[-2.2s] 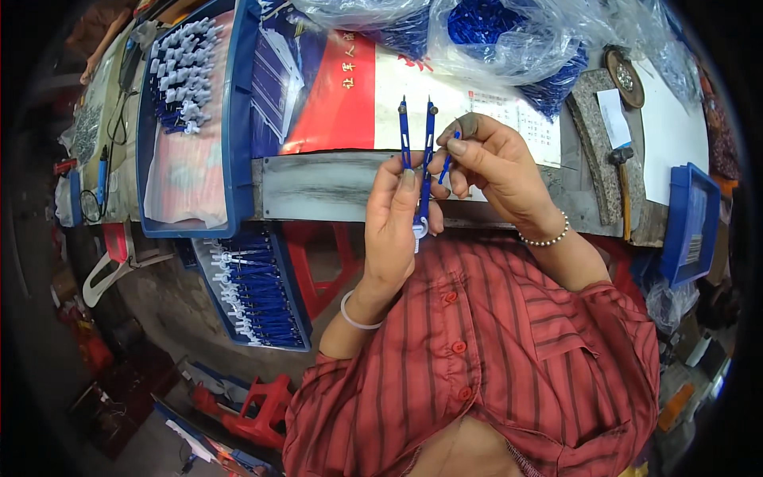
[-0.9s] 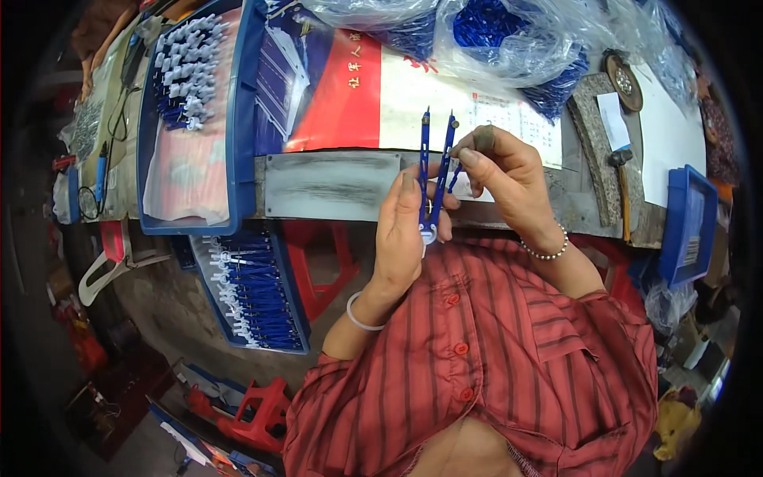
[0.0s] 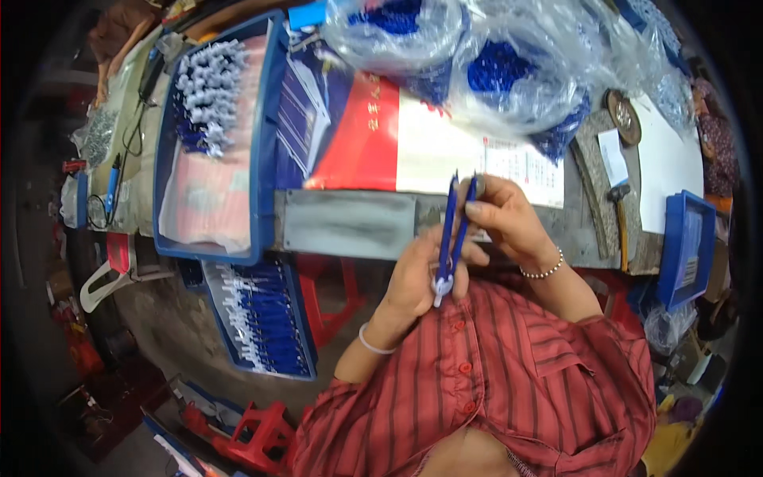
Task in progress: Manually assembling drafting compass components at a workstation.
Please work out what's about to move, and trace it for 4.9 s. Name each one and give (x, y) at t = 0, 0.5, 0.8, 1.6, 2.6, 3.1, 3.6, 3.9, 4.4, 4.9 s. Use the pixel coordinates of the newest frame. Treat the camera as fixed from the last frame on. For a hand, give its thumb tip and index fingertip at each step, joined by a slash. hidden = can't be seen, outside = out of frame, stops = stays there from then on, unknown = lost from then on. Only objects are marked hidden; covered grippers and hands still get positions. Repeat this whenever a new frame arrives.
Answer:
blue drafting compass with white head: (454, 238) (434, 240) (405, 244) (414, 248) (445, 225) (450, 232) (449, 235) (450, 239) (460, 241) (477, 240)
small blue plastic insert: hidden hidden hidden (436, 82) (442, 239) (461, 232) (452, 227) (457, 230) hidden hidden
left hand: (438, 228)/(469, 233) (421, 233)/(432, 235) (396, 236)/(408, 235) (406, 240)/(411, 234) (439, 233)/(439, 220) (451, 239)/(447, 222) (451, 247)/(446, 225) (453, 249)/(445, 227) (452, 251)/(451, 237) (464, 248)/(471, 248)
right hand: (468, 210)/(459, 204) (398, 25)/(399, 19) (397, 24)/(395, 21) (431, 57)/(430, 57) (459, 244)/(462, 227) (469, 212)/(462, 210) (456, 219)/(451, 212) (464, 220)/(459, 212) (476, 223)/(489, 193) (468, 213)/(463, 222)

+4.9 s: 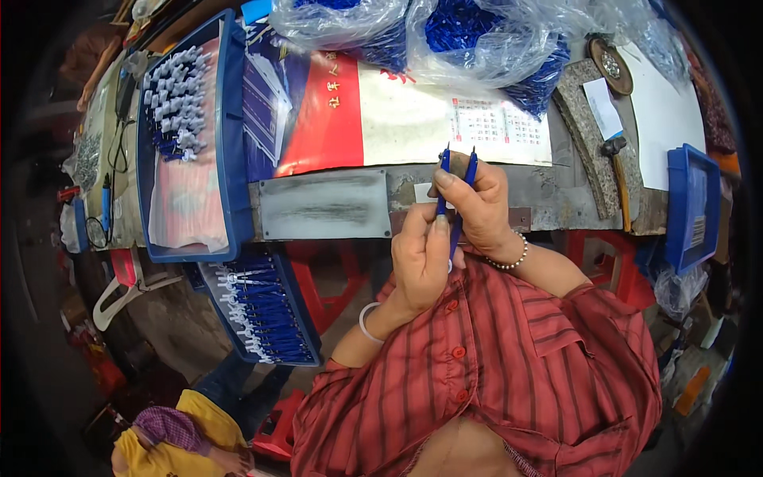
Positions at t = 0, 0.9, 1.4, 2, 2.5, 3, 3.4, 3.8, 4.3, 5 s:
blue drafting compass with white head: (452, 207) (439, 193) (398, 185) (415, 167) (419, 176) (425, 182) (420, 203) (405, 207) (393, 186) (417, 189)
small blue plastic insert: hidden hidden hidden (456, 128) (428, 166) hidden hidden hidden hidden hidden
small blue plastic insert: hidden hidden hidden hidden hidden hidden hidden hidden (389, 48) (430, 158)
left hand: (438, 217)/(448, 217) (428, 195)/(435, 203) (400, 192)/(403, 179) (398, 169)/(418, 159) (409, 178)/(421, 165) (434, 189)/(429, 174) (404, 199)/(443, 210) (391, 203)/(405, 210) (382, 193)/(396, 193) (410, 196)/(417, 191)
right hand: (438, 179)/(434, 190) (444, 122)/(446, 148) (457, 27)/(466, 27) (458, 99)/(451, 98) (436, 156)/(432, 149) (436, 156)/(429, 154) (426, 173)/(419, 177) outside (386, 15)/(378, 26) (433, 179)/(424, 156)

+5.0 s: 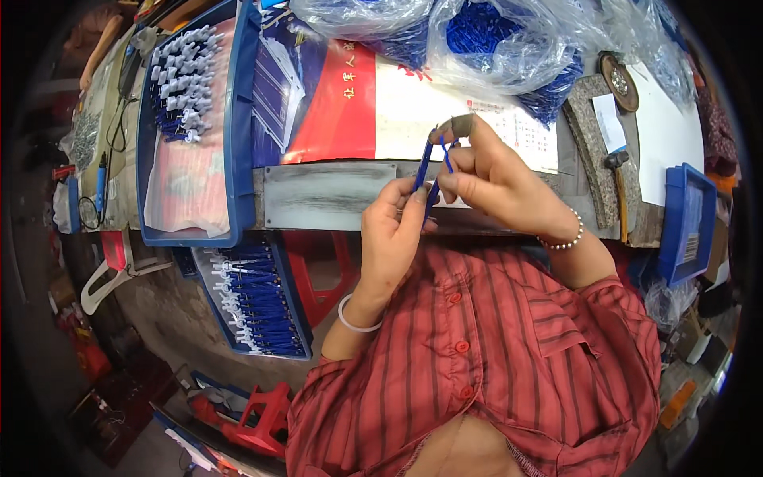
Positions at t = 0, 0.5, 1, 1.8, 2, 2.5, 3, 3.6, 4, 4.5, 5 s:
blue drafting compass with white head: (427, 185) (431, 205) (428, 187) (442, 202) (448, 202) (451, 197) (438, 200) (440, 201) (435, 199) (440, 200) (440, 210)
small blue plastic insert: (447, 155) (443, 204) hidden hidden hidden hidden hidden hidden hidden hidden hidden
left hand: (420, 192)/(427, 187) (436, 212)/(434, 191) (419, 198)/(426, 184) (434, 213)/(445, 214) (435, 212)/(447, 211) (438, 205)/(446, 217) (425, 203)/(436, 213) (429, 209)/(441, 220) (418, 208)/(431, 221) (428, 210)/(434, 227) (449, 220)/(449, 226)
right hand: (450, 175)/(441, 152) (461, 203)/(463, 192) (470, 166)/(488, 113) (433, 196)/(435, 197) (434, 198)/(438, 197) (442, 166)/(437, 186) (443, 208)/(442, 199) (449, 180)/(444, 184) (436, 222)/(442, 214) (442, 206)/(446, 205) (453, 173)/(445, 190)

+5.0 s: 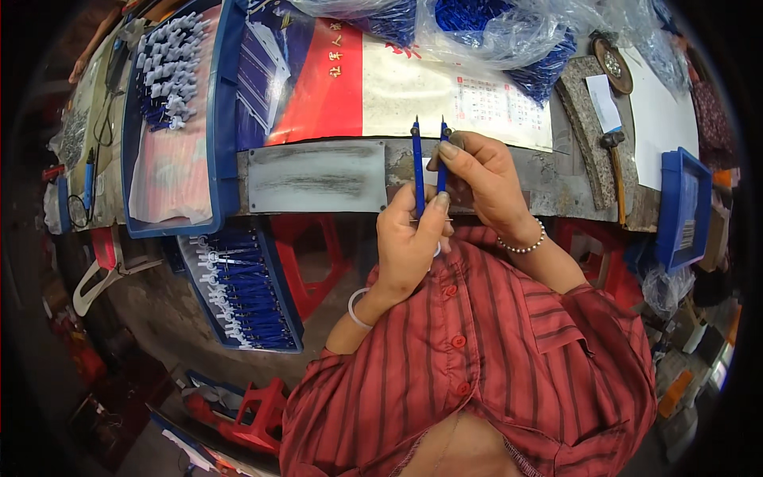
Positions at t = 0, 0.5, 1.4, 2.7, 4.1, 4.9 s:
blue drafting compass with white head: (432, 187) (435, 190) (422, 190) (432, 185) (443, 116) (469, 137)
left hand: (442, 198)/(442, 205) (449, 202)/(444, 211) (418, 183)/(437, 185) (444, 191)/(424, 152) (440, 153)/(439, 154) (463, 181)/(457, 183)
right hand: (445, 147)/(437, 165) (451, 144)/(442, 162) (434, 157)/(426, 168) (449, 156)/(460, 157) (436, 100)/(439, 104) (465, 105)/(458, 123)

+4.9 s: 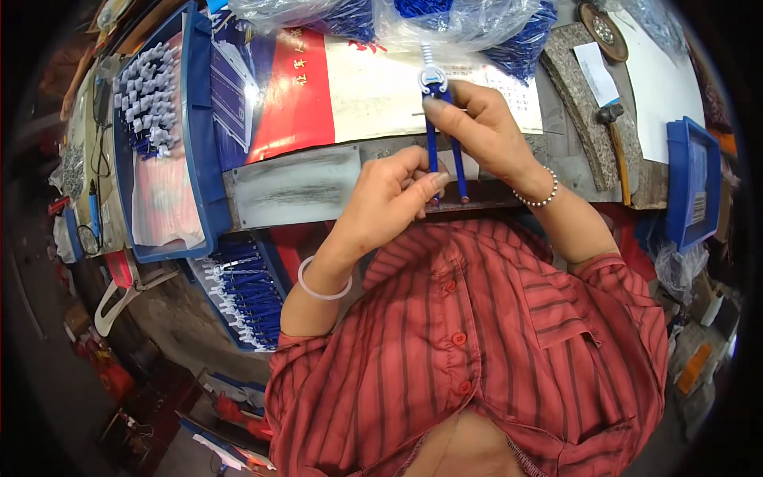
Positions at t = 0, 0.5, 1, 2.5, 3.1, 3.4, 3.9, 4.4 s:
blue drafting compass with white head: (444, 131) (418, 176) (419, 183) (430, 105) (431, 111) stops
left hand: (442, 179)/(438, 179) (414, 152)/(409, 146) (415, 141)/(422, 176) (436, 158)/(427, 153) (426, 158)/(422, 151) (424, 158)/(420, 153) stops
right hand: (431, 99)/(430, 117) (432, 210)/(420, 200) (431, 216)/(419, 211) (425, 87)/(430, 111) (418, 93)/(423, 100) (412, 99)/(421, 99) (414, 100)/(423, 109) (417, 90)/(424, 105)

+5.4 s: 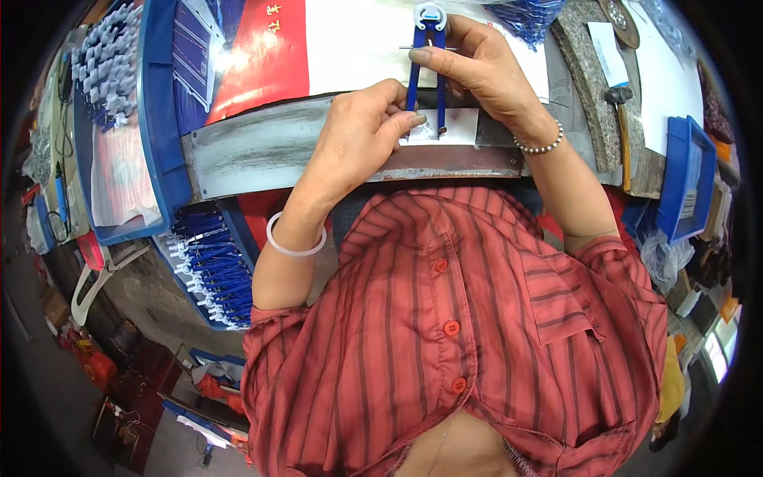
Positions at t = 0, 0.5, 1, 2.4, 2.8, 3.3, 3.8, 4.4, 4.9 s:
blue drafting compass with white head: (427, 68) (427, 69) (428, 69) (427, 67) (427, 71) (424, 66) (459, 89) (518, 79) (515, 80)
left hand: (417, 119)/(402, 115) (417, 118)/(403, 114) (416, 119)/(403, 114) (415, 121)/(404, 112) (414, 122)/(404, 114) (412, 119)/(402, 111) (447, 168)/(437, 162) (505, 160)/(496, 157) (511, 156)/(511, 148)
right hand: (417, 50)/(425, 57) (421, 41)/(424, 59) (420, 48)/(422, 54) (417, 53)/(417, 55) (418, 55)/(419, 55) (416, 53)/(418, 52) (481, 131)/(479, 126) (545, 122)/(534, 118) (554, 119)/(534, 113)

